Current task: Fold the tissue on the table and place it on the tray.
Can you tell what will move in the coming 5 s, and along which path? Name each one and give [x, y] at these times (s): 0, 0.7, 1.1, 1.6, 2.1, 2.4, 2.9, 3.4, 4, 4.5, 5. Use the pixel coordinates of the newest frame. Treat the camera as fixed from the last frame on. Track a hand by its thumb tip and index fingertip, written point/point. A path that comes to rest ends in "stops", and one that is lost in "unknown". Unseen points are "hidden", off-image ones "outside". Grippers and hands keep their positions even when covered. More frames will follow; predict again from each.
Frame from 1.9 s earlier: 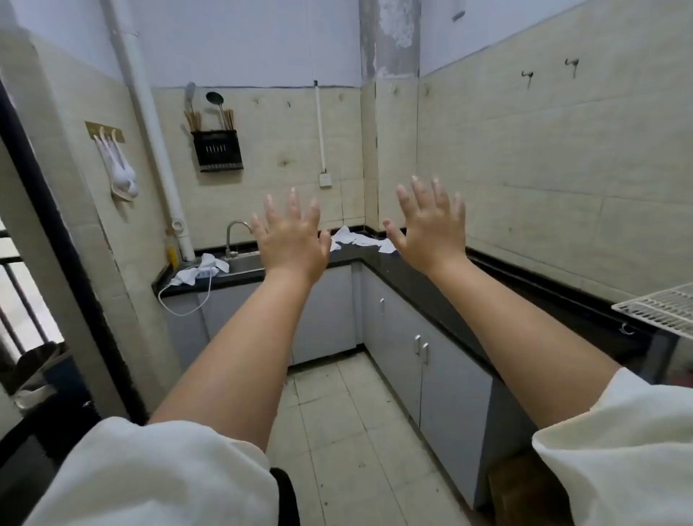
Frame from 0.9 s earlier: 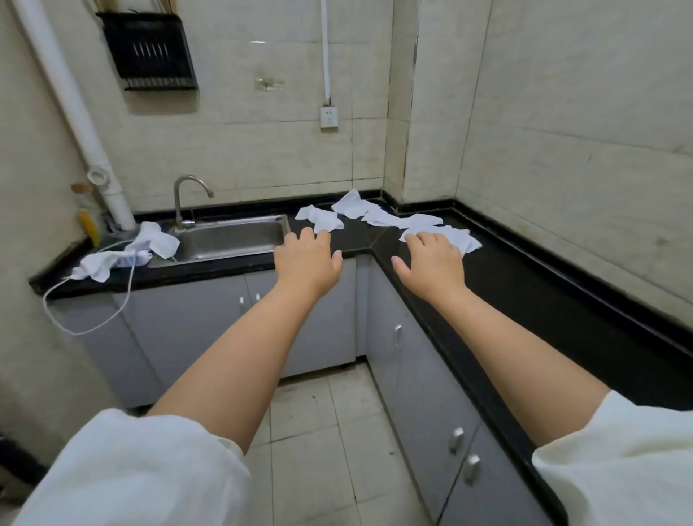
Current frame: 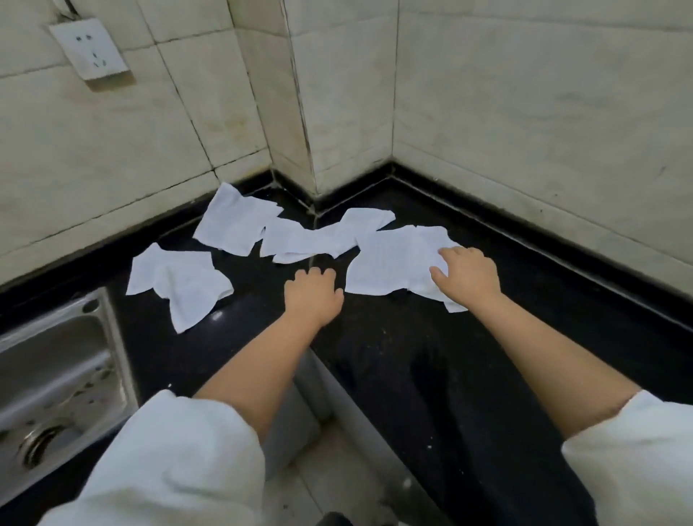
white tissue: [390, 261] [382, 256] [401, 249] [619, 269] [547, 468] [524, 483] [526, 466] [525, 467] [546, 454] stops
left hand: [339, 284]/[327, 271] [341, 286]/[348, 287] [366, 216]/[367, 226] [541, 199]/[546, 203] [450, 424]/[444, 428] [458, 433]/[448, 431] [493, 386]/[485, 378] [475, 382]/[477, 378] [428, 426]/[446, 427] [497, 411]/[505, 377] [466, 424]/[452, 427]
right hand: [434, 265]/[443, 252] [411, 302]/[402, 292] [446, 290]/[441, 279] outside outside outside [629, 497]/[618, 497] [635, 504]/[622, 497] outside outside outside

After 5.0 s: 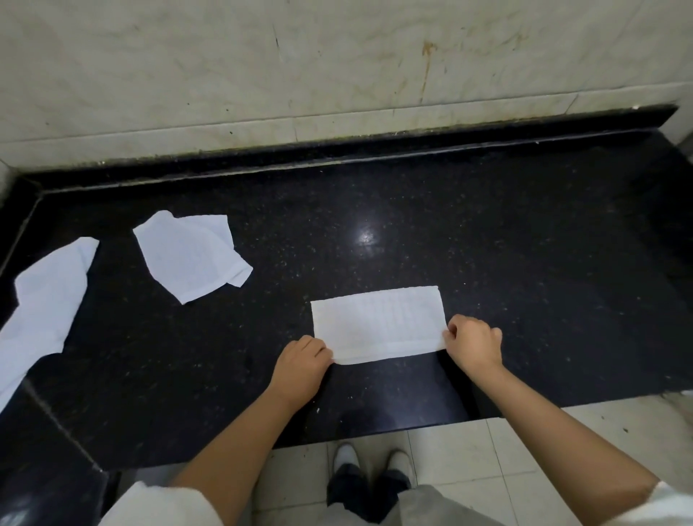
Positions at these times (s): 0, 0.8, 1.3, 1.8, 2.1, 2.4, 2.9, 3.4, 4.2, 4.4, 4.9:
white tissue: [380, 324] [337, 318] [330, 330] [340, 324] [503, 344] outside outside outside outside outside hidden
left hand: [324, 362]/[319, 373] [298, 340]/[287, 315] [290, 375]/[292, 362] [346, 402]/[330, 375] [466, 348]/[455, 348] outside outside outside outside outside outside
right hand: [454, 324]/[454, 331] [343, 351]/[350, 347] [352, 367]/[345, 357] [377, 343]/[371, 344] [522, 341]/[504, 329] outside outside outside outside outside outside

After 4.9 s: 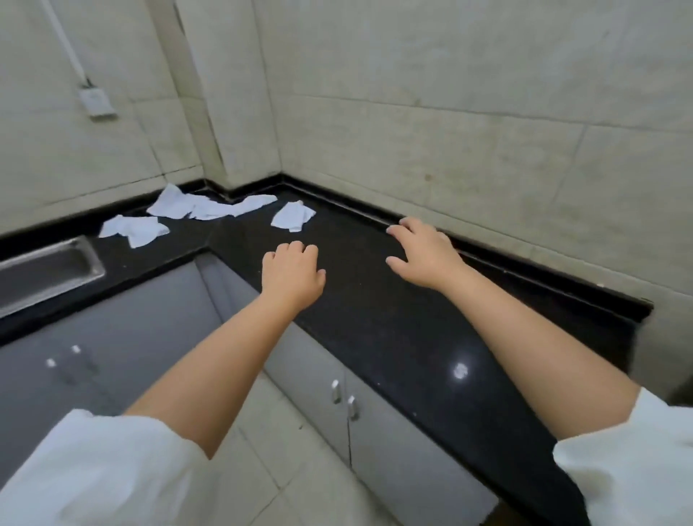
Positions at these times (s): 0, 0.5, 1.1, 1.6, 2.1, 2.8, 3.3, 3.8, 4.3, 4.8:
white tissue: [292, 216] [292, 216] [292, 216] [292, 216] [288, 209] [304, 196] [269, 257] [287, 269] [287, 260] [286, 253]
left hand: [322, 266]/[309, 251] [224, 205]/[213, 198] [242, 200]/[240, 195] [272, 221]/[274, 220] [269, 204]/[268, 209] [281, 162]/[286, 166] [243, 244]/[245, 249] [284, 240]/[289, 242] [283, 234]/[282, 235] [254, 245]/[259, 244]
right hand: [386, 256]/[387, 222] [268, 204]/[272, 186] [277, 204]/[285, 198] [296, 225]/[305, 226] [299, 214]/[300, 216] [319, 181]/[322, 180] [275, 271]/[269, 271] [311, 265]/[313, 270] [310, 254]/[311, 255] [286, 278]/[286, 271]

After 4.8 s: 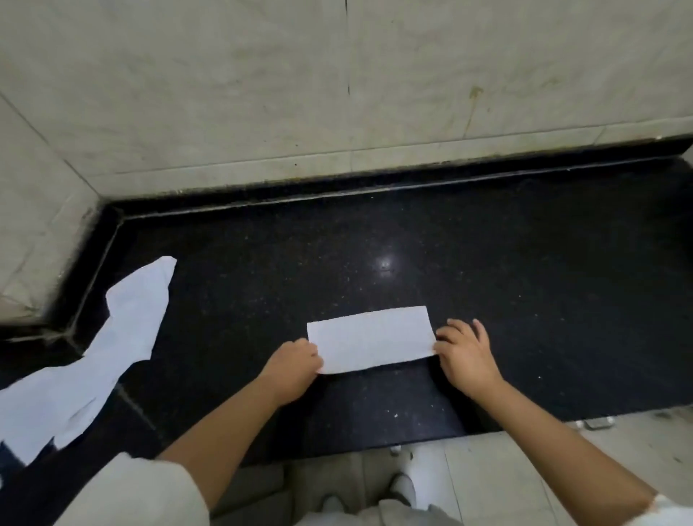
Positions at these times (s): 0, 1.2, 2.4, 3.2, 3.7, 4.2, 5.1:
white tissue: [371, 339] [341, 344] [346, 354] outside outside outside outside
left hand: [315, 379]/[315, 369] [307, 357]/[296, 328] [334, 448]/[331, 419] outside outside outside outside
right hand: [452, 380]/[442, 371] [361, 336]/[357, 329] [376, 374]/[383, 379] outside outside outside outside

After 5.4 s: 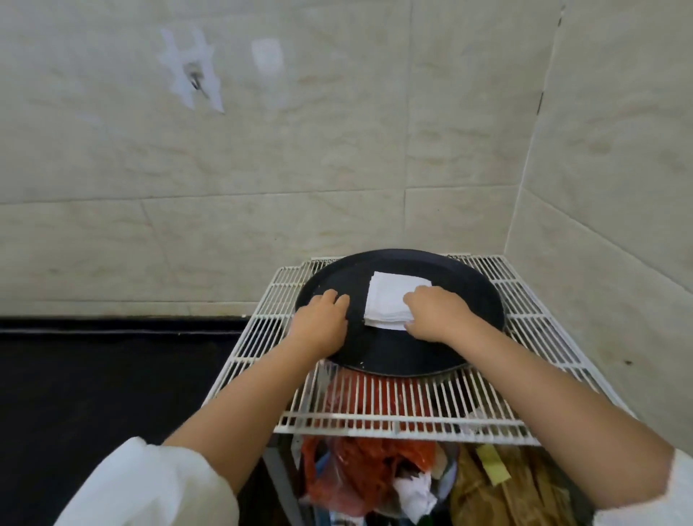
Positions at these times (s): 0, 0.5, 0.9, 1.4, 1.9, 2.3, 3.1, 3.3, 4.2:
left hand: [344, 315]/[344, 292] outside outside outside outside outside outside outside outside
right hand: [406, 317]/[407, 305] outside outside outside outside outside outside outside outside

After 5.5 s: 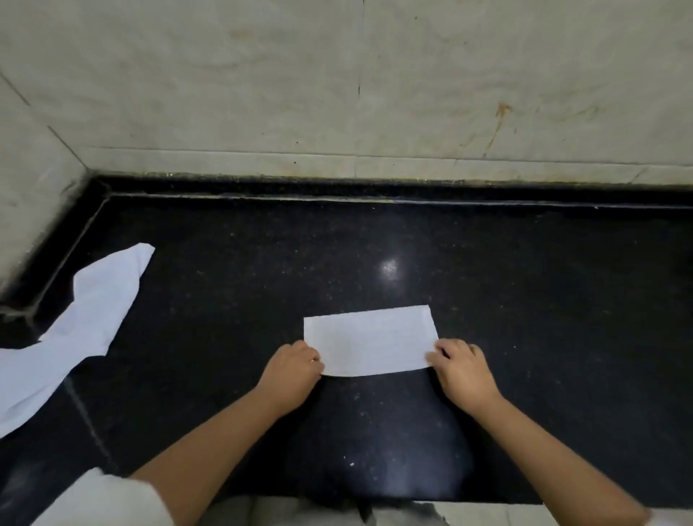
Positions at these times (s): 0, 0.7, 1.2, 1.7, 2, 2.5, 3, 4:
white tissue: [371, 342] [375, 343] [332, 343] [333, 346] [335, 344] [412, 364] outside outside
left hand: [314, 400]/[316, 385] [328, 341]/[317, 310] [261, 366]/[248, 338] [294, 397]/[298, 400] [335, 382]/[332, 354] [368, 377]/[378, 371] outside outside
right hand: [448, 400]/[436, 377] [442, 349]/[442, 351] [313, 374]/[317, 367] [367, 396]/[355, 378] [382, 390]/[371, 379] [441, 367]/[429, 363] outside outside

